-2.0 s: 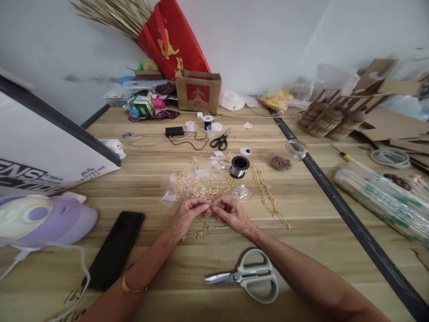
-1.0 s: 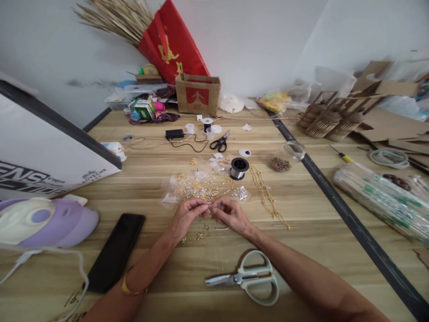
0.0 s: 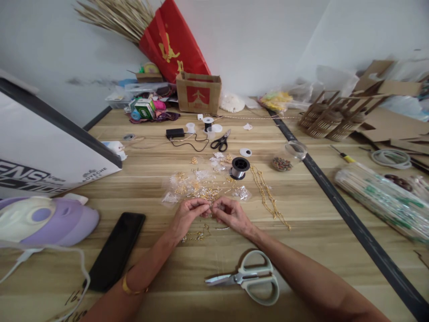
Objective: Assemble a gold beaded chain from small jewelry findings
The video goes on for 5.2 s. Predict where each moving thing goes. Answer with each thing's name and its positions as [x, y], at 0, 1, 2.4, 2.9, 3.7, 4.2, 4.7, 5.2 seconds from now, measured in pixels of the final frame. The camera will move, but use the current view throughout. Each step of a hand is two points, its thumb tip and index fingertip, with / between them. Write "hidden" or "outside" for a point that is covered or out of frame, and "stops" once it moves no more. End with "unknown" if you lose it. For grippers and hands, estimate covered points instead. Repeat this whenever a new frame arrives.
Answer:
left hand: [210, 207]/[211, 205] [213, 208]/[211, 211] [211, 207]/[210, 208] [211, 207]/[210, 209] [210, 208]/[210, 210] [210, 206]/[210, 209] [209, 200]/[210, 203] [215, 196]/[214, 201]
right hand: [212, 210]/[214, 212] [212, 211]/[213, 212] [212, 214]/[212, 209] [212, 210]/[214, 208] [213, 210]/[211, 212] [214, 209]/[212, 211] [223, 198]/[223, 202] [226, 193]/[227, 197]

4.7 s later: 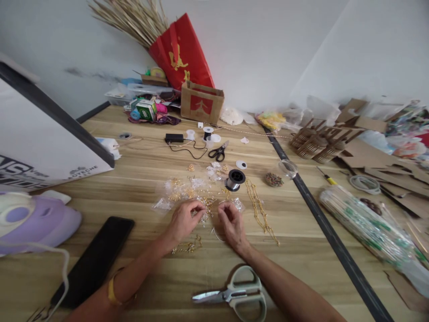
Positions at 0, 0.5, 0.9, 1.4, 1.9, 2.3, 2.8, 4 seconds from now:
left hand: [204, 210]/[205, 213] [210, 206]/[208, 211] [208, 206]/[209, 209] [205, 203]/[207, 206] [202, 202]/[205, 205] [210, 206]/[209, 210] [204, 207]/[212, 208] [217, 214]/[215, 216]

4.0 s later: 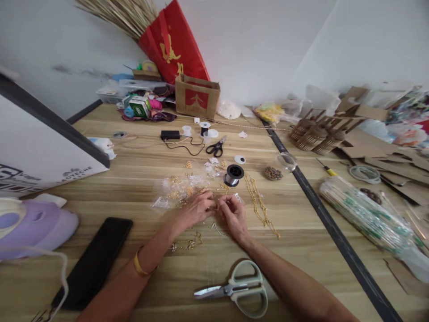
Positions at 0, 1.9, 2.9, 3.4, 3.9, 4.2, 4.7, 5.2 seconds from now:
left hand: [216, 211]/[214, 213] [212, 204]/[209, 211] [206, 202]/[204, 208] stops

